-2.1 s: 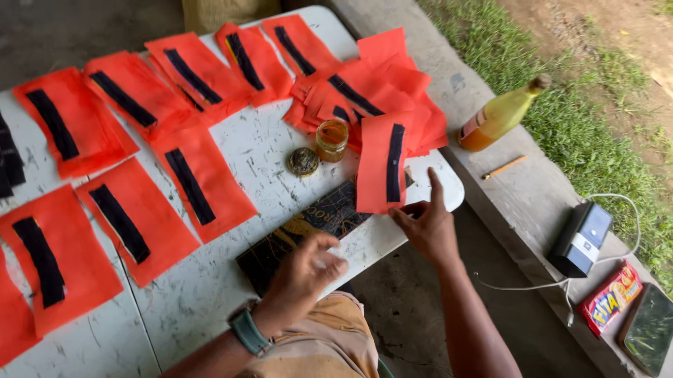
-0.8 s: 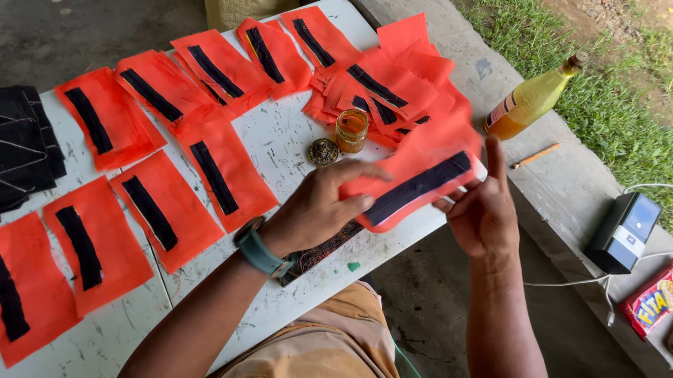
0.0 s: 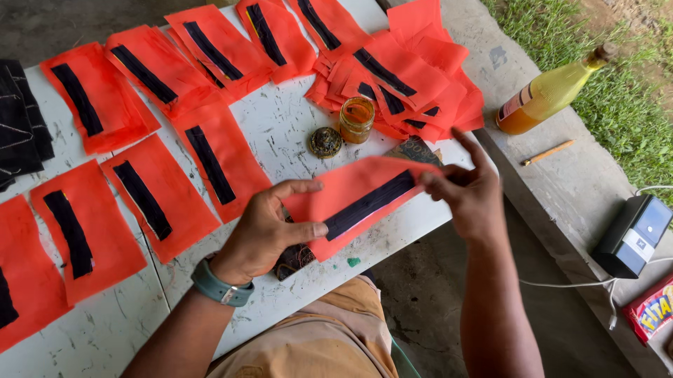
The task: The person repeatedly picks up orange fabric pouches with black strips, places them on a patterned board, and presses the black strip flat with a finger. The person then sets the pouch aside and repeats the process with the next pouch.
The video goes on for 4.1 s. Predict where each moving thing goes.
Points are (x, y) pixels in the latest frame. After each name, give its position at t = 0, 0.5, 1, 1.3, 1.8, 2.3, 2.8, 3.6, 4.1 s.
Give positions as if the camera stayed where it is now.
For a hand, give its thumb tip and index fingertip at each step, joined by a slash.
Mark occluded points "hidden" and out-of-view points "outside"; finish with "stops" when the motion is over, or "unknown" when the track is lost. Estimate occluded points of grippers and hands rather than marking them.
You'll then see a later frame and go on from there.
orange fabric pouch with black strip: (360, 202) (352, 206) (347, 207) (343, 206) (343, 208) (344, 202) stops
left hand: (319, 233)/(318, 196) (321, 240)/(315, 199) (318, 243)/(306, 196) (312, 246)/(299, 185) (350, 222)/(351, 204) (353, 237)/(383, 217) (402, 247)/(394, 217) (372, 218)/(382, 199) (383, 236)/(405, 215)
right hand: (418, 176)/(448, 133) (401, 193)/(427, 149) (395, 196)/(420, 150) (418, 178)/(462, 130) (372, 212)/(386, 158) (478, 211)/(512, 170) (427, 210)/(438, 175) (401, 233)/(414, 176) (416, 240)/(458, 177)

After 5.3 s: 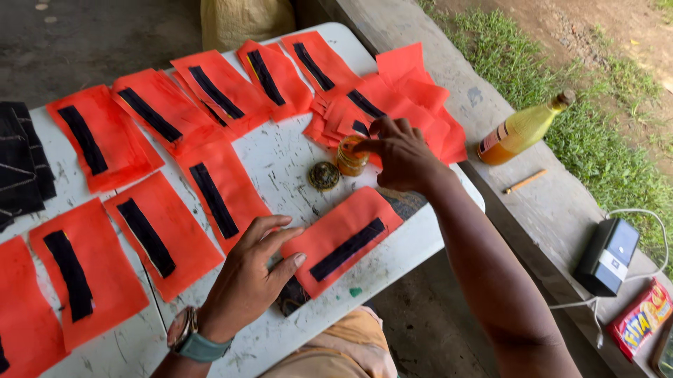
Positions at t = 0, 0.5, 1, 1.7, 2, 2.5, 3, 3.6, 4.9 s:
orange fabric pouch with black strip: (341, 240) (341, 235) (349, 240) (349, 234) (349, 235) (349, 234) (350, 229) (352, 227) (350, 235)
left hand: (300, 259)/(297, 231) (289, 243)/(286, 223) (360, 247)/(375, 231) (355, 240)/(360, 227) (350, 243)/(356, 226) (336, 254)/(360, 226) stops
right hand: (389, 179)/(358, 153) (399, 164)/(361, 148) (440, 282)/(414, 213) (412, 259)/(395, 218) (412, 267)/(395, 231) (387, 309)/(368, 245) (366, 324)/(345, 264) (364, 306)/(333, 271) (374, 159)/(368, 149)

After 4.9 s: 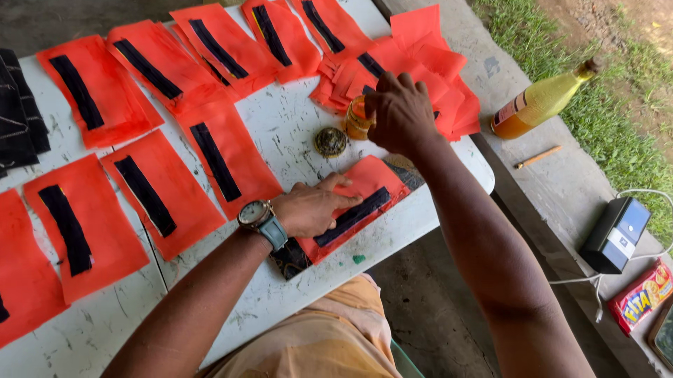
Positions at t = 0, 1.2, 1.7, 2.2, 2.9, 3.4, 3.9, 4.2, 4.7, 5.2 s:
orange fabric pouch with black strip: (348, 207) (346, 203) (348, 206) (344, 212) (348, 207) (348, 208) (500, 253) (420, 215) (342, 182) (364, 176)
left hand: (330, 227)/(357, 199) (327, 226)/(356, 198) (328, 227)/(358, 198) (361, 195)/(350, 164) (364, 191)/(355, 171) (387, 185)/(382, 177) (507, 263)/(486, 247) (394, 168)/(390, 154) (315, 148)/(312, 143) (347, 177)/(349, 164)
right hand: (378, 129)/(372, 118) (342, 314)/(317, 253) (374, 267)/(349, 229) (415, 238)/(400, 193) (416, 237)/(398, 185) (440, 190)/(433, 127) (452, 192)/(450, 132) (453, 193)/(457, 135) (447, 180)/(457, 131) (391, 139)/(354, 115)

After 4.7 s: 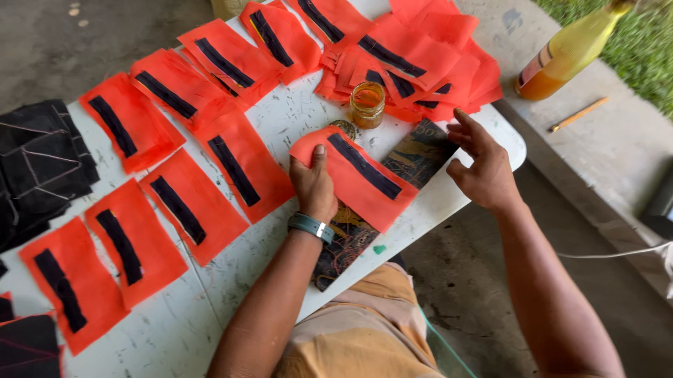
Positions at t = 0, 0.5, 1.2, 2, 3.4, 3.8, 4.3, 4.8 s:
orange fabric pouch with black strip: (352, 177) (357, 170) (335, 179) (331, 174) (335, 197) (389, 164) (350, 189) (341, 184)
left hand: (321, 148)/(319, 144) (339, 173)/(342, 160) (324, 162)/(323, 162) (319, 158)/(310, 145) (315, 187)/(320, 183) (381, 140)/(398, 115) (328, 222)/(320, 203) (338, 206)/(333, 175)
right hand: (458, 162)/(461, 109) (394, 128)/(355, 110) (415, 187)/(384, 132) (393, 258)/(374, 202) (426, 193)/(426, 130) (420, 186)/(442, 132) (414, 186)/(465, 132) (409, 129)/(391, 85)

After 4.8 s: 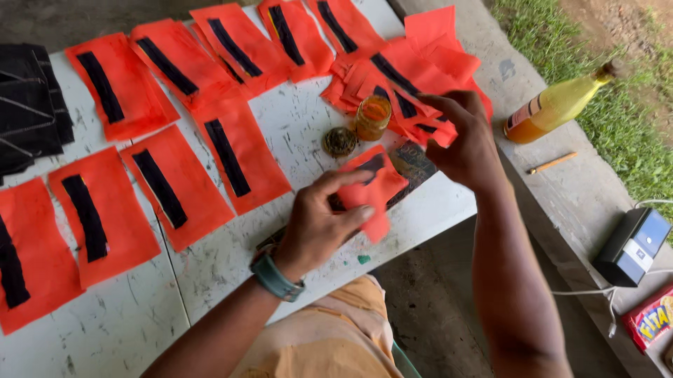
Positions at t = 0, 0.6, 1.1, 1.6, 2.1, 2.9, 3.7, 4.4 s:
orange fabric pouch with black strip: (368, 191) (364, 197) (347, 200) (348, 202) (349, 196) (346, 202) (345, 204) (351, 201)
left hand: (362, 213)/(360, 180) (334, 230)/(327, 201) (318, 237)/(311, 206) (318, 239)/(310, 205) (316, 230)/(307, 187) (306, 215)/(291, 184) (301, 216)/(288, 188) (297, 204)/(292, 183)
right hand: (431, 148)/(425, 103) (404, 119)/(365, 114) (442, 170)/(417, 120) (405, 258)/(394, 193) (362, 287)/(343, 236) (394, 256)/(374, 206) (399, 128)/(392, 112) (367, 304)/(347, 230)

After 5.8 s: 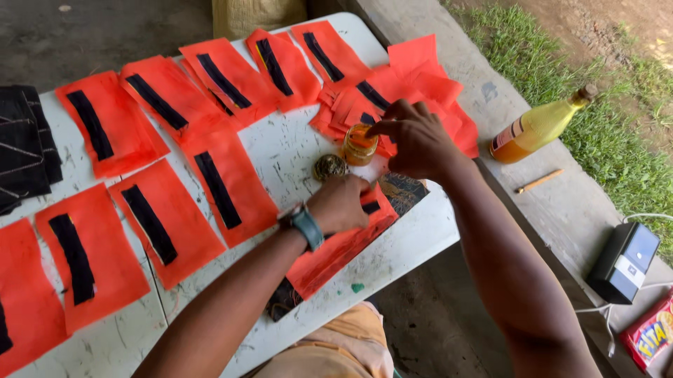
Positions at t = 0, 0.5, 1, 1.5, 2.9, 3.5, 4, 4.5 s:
orange fabric pouch with black strip: (339, 242) (387, 242) (361, 216) (323, 203) (321, 197) (323, 201) (343, 212) (372, 205)
left hand: (363, 214)/(363, 198) (386, 254)/(383, 248) (340, 185)/(334, 169) (303, 170)/(297, 169) (304, 170)/(295, 166) (304, 172)/(295, 169) (332, 193)/(328, 186) (365, 230)/(358, 221)
right hand: (401, 162)/(373, 137) (402, 157)/(368, 141) (489, 174)/(495, 129) (403, 296)/(384, 230) (373, 283)/(356, 240) (377, 274)/(358, 237) (404, 238)/(405, 200) (397, 223)/(409, 177)

